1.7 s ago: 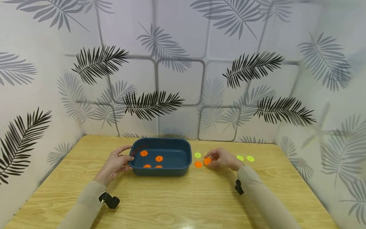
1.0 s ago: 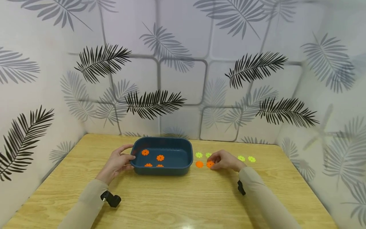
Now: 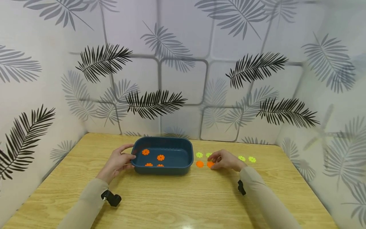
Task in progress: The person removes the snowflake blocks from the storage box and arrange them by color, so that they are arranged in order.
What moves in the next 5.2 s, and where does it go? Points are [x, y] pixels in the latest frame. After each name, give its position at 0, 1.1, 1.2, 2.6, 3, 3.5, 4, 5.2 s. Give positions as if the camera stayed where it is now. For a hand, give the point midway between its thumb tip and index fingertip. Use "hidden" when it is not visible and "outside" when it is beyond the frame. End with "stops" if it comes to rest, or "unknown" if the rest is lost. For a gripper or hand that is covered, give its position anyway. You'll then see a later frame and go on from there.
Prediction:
right hand: [208, 160] [198, 154] [197, 153] [169, 151] [166, 154] [165, 156] stops

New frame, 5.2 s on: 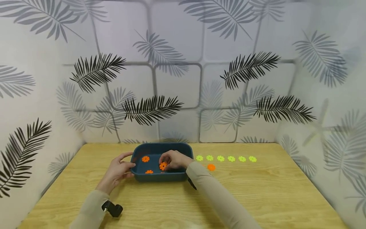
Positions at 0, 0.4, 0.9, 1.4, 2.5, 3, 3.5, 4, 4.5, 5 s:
orange snowflake block: [163, 166] [163, 165] [167, 159] [170, 158] [179, 155] [185, 155] [192, 156] [202, 160] [214, 165] [222, 166]
right hand: [165, 163] [165, 162] [168, 156] [171, 155] [180, 153] [185, 153] [191, 154] [201, 157] [212, 161] [220, 163]

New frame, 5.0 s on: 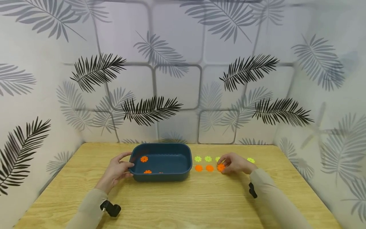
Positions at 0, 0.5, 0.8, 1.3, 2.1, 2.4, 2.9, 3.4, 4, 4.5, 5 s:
right hand: [218, 164] [218, 165] [218, 165] [217, 163] [200, 158] [193, 157] [179, 153] [168, 162] [163, 166] stops

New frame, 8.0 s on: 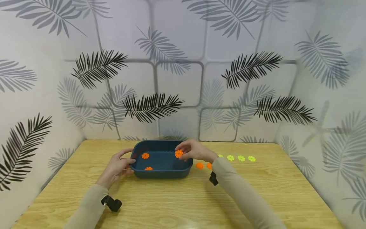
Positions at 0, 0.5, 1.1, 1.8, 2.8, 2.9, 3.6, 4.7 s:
orange snowflake block: [178, 153] [191, 153] [205, 156] [221, 163] [233, 166] stops
right hand: [179, 151] [190, 151] [204, 154] [219, 159] [229, 162] [229, 163] [228, 163] [222, 156]

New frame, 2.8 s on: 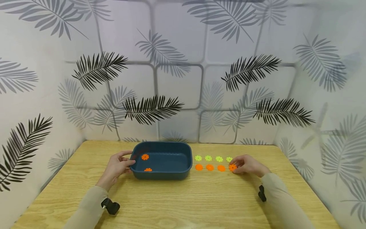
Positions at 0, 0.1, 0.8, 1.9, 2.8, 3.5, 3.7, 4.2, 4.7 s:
right hand: [228, 164] [228, 164] [228, 164] [222, 158] [199, 158] [180, 154] [175, 154] [162, 159] [155, 162]

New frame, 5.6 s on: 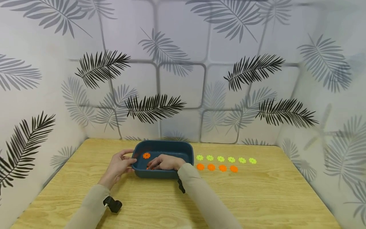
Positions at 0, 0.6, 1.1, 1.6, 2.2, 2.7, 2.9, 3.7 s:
orange snowflake block: [150, 169] [153, 169] [154, 168] [158, 167] [162, 163] [167, 163] [170, 159] [177, 159]
right hand: [153, 165] [155, 166] [156, 165] [158, 165] [162, 161] [168, 158] [170, 157] [178, 156]

